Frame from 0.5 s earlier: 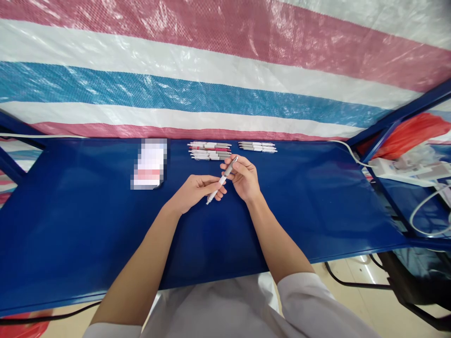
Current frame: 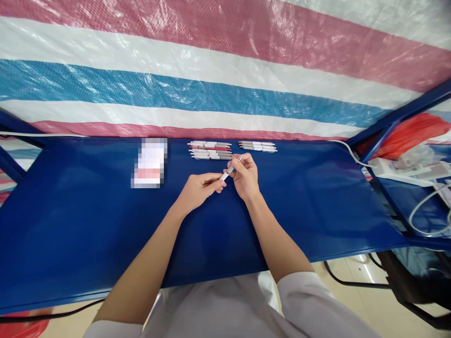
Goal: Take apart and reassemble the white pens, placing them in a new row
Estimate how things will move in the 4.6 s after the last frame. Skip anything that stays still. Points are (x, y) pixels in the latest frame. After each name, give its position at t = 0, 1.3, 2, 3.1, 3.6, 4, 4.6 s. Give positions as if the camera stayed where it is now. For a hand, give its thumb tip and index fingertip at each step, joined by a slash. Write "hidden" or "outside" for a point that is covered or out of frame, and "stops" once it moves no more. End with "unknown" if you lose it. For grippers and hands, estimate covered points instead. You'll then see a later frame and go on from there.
white pen with grey grip: (224, 177) (225, 182) (226, 179) (225, 176) (225, 182) (224, 175) (225, 186)
left hand: (224, 182)/(226, 179) (225, 187)/(229, 190) (227, 183)/(229, 181) (225, 182)/(228, 177) (226, 185)/(230, 191) (224, 182)/(226, 179) (225, 187)/(227, 196)

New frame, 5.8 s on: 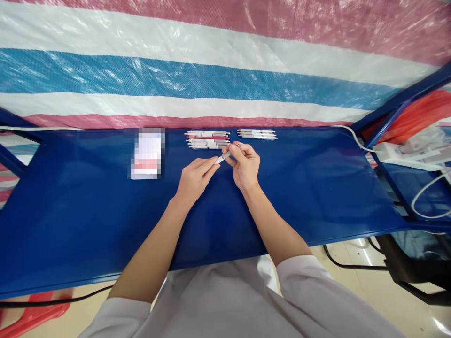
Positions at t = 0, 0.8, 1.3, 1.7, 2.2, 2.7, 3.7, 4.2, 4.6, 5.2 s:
white pen with grey grip: (219, 161) (198, 147) (205, 149) (236, 150) (237, 155) stops
left hand: (218, 165)/(221, 160) (205, 145)/(201, 145) (191, 148)/(192, 152) (209, 169)/(212, 162) (208, 167)/(208, 155) (213, 173)/(211, 157) unknown
right hand: (230, 145)/(235, 148) (220, 154)/(220, 149) (227, 148)/(227, 146) (259, 138)/(255, 136) (264, 146)/(259, 147) (266, 146)/(261, 149) (264, 148)/(261, 153) stops

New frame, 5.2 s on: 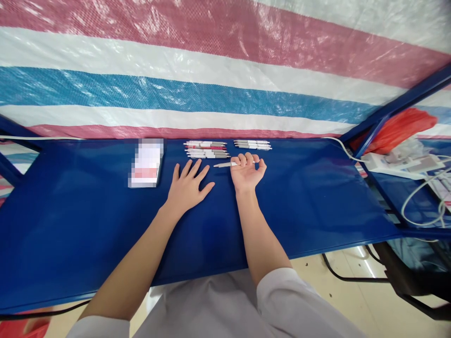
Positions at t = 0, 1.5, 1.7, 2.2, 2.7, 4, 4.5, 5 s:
white pen with grey grip: (237, 163) (236, 166) (234, 168) (233, 168) (228, 170) (252, 151) stops
left hand: (212, 183)/(209, 166) (213, 183)/(210, 167) (208, 177)/(209, 164) (219, 174)/(221, 172) (214, 175)/(215, 175) (214, 177)/(214, 168) stops
right hand: (261, 158)/(256, 165) (266, 158)/(255, 166) (264, 158)/(253, 167) (258, 153)/(250, 165) (222, 179)/(212, 174) (253, 152)/(247, 152) (251, 149)/(246, 150) (250, 149)/(244, 150)

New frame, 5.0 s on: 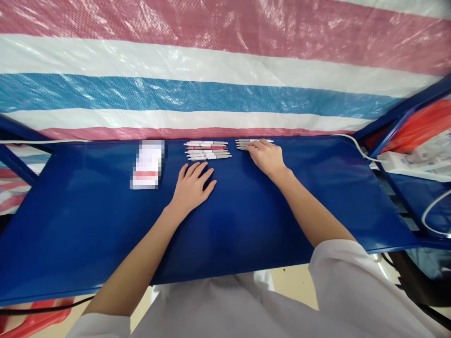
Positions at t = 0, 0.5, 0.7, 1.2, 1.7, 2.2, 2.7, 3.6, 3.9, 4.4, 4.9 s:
white pen with grey grip: (209, 158) (209, 158) (209, 158) (209, 158) (209, 157) (210, 158) (210, 162) (214, 175) (214, 169) (218, 176) (217, 180)
left hand: (214, 180)/(213, 170) (207, 183)/(208, 171) (204, 185)/(206, 172) (203, 188)/(204, 173) (209, 168)/(214, 159) (206, 161)/(215, 158) (206, 165)/(215, 164) (214, 181)/(217, 174) (215, 176)/(217, 173) (218, 180)/(222, 179) (219, 183)/(225, 183)
right hand: (252, 149)/(246, 149) (238, 162)/(232, 156) (221, 177)/(219, 169) (216, 184)/(214, 170) (218, 183)/(217, 169) (221, 180)/(219, 169) (220, 181)/(218, 170) (222, 156)/(223, 155) (223, 151)/(224, 151) (221, 155)/(224, 154) (223, 157)/(225, 158)

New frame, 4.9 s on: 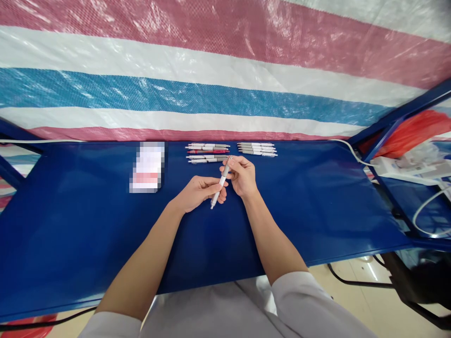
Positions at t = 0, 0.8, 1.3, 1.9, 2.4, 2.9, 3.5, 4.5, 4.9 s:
left hand: (224, 187)/(229, 186) (221, 182)/(225, 183) (220, 179)/(222, 179) (223, 181)/(222, 176) (223, 182)/(228, 184) (222, 183)/(225, 184) (222, 184)/(223, 180) (222, 183)/(220, 177) (221, 183)/(223, 181)

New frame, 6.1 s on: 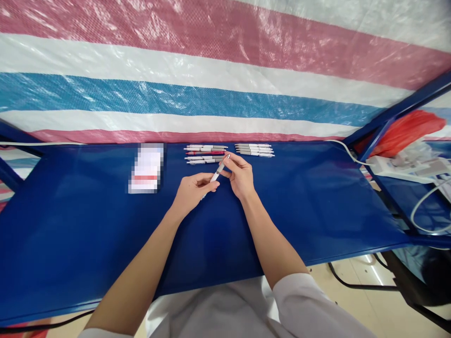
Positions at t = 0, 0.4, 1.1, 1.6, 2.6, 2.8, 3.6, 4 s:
white pen with grey grip: (215, 177) (216, 178) (215, 178) (214, 180) (207, 185) (202, 176) stops
grey pen grip section: hidden hidden hidden hidden (237, 153) (219, 162) (214, 163) (212, 163)
left hand: (220, 183)/(218, 178) (220, 182)/(221, 184) (218, 182)/(220, 180) (217, 179)/(222, 181) (209, 180)/(213, 177) (202, 174)/(204, 169) (199, 170)/(199, 166) (201, 171)/(200, 166)
right hand: (224, 159)/(226, 154) (223, 160)/(225, 156) (222, 161)/(222, 156) (222, 161)/(222, 155) (240, 152)/(240, 144) (219, 165)/(216, 159) (219, 162)/(213, 166) (218, 161)/(212, 164)

